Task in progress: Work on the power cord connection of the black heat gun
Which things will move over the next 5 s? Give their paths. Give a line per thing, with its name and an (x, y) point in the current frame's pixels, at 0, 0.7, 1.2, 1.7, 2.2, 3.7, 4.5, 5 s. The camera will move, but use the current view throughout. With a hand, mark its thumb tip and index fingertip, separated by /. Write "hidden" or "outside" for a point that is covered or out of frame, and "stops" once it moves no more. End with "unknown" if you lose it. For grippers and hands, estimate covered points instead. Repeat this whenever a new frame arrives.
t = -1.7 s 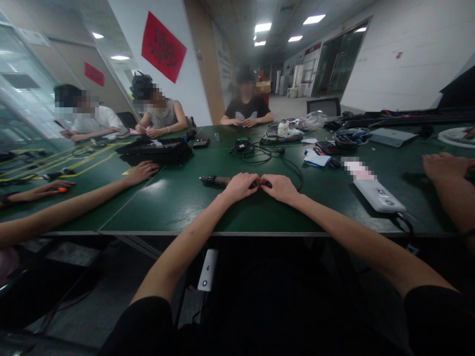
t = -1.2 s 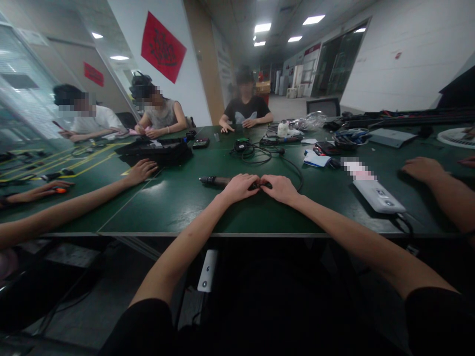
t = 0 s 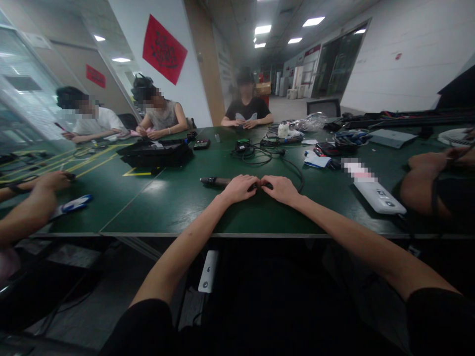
black corded heat gun with brown grip: (225, 183) (222, 168) (220, 158) (219, 159) (224, 160) (179, 169) stops
left hand: (256, 190)/(259, 185) (251, 179)/(250, 177) (248, 175)/(244, 174) (244, 175)/(246, 173) (243, 175)/(247, 172) (199, 167)/(194, 168) (213, 166)/(209, 172) (269, 180)/(272, 181)
right hand: (264, 187)/(262, 185) (255, 176)/(253, 175) (249, 171)/(247, 170) (250, 170)/(246, 169) (251, 172)/(248, 171) (260, 161)/(257, 159) (263, 163)/(260, 163) (269, 162)/(266, 158)

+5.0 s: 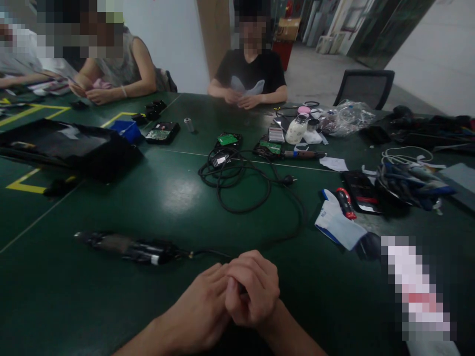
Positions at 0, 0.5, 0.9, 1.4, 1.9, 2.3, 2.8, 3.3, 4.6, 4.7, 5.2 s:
black corded heat gun with brown grip: (130, 248) (159, 243) (156, 237) (160, 234) (182, 228) (185, 227) stops
left hand: (231, 297)/(238, 295) (207, 265)/(217, 258) (202, 259)/(210, 251) (210, 253)/(216, 243) (228, 248)/(235, 239) (233, 246)/(237, 239) stops
right hand: (234, 279)/(224, 277) (228, 254)/(223, 254) (220, 258)/(215, 257) (229, 252)/(221, 253) (245, 243)/(240, 248) (244, 240)/(235, 240) (244, 240)/(239, 247) (249, 237)/(248, 244) stops

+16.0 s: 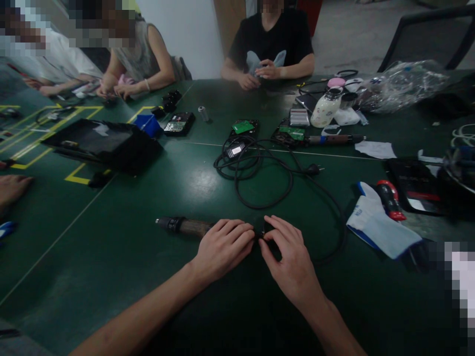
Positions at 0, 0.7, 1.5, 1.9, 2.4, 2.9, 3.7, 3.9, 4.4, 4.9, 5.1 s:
left hand: (251, 241)/(255, 235) (251, 241)/(255, 236) (251, 241)/(253, 236) (251, 243)/(254, 238) (252, 258)/(259, 256) (255, 253)/(260, 252) (253, 251)/(260, 249) (253, 249)/(260, 245) stops

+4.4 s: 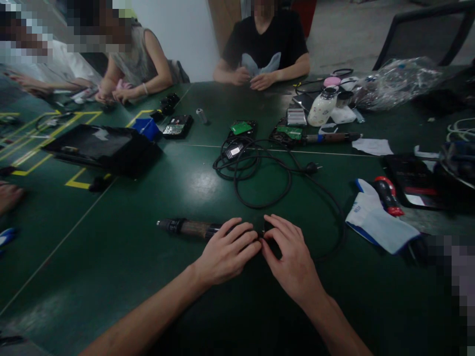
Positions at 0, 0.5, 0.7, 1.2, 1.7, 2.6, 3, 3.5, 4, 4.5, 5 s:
left hand: (253, 248)/(260, 244) (254, 247)/(260, 242) (253, 245)/(261, 241) (254, 247)/(262, 241) (253, 246)/(263, 239) stops

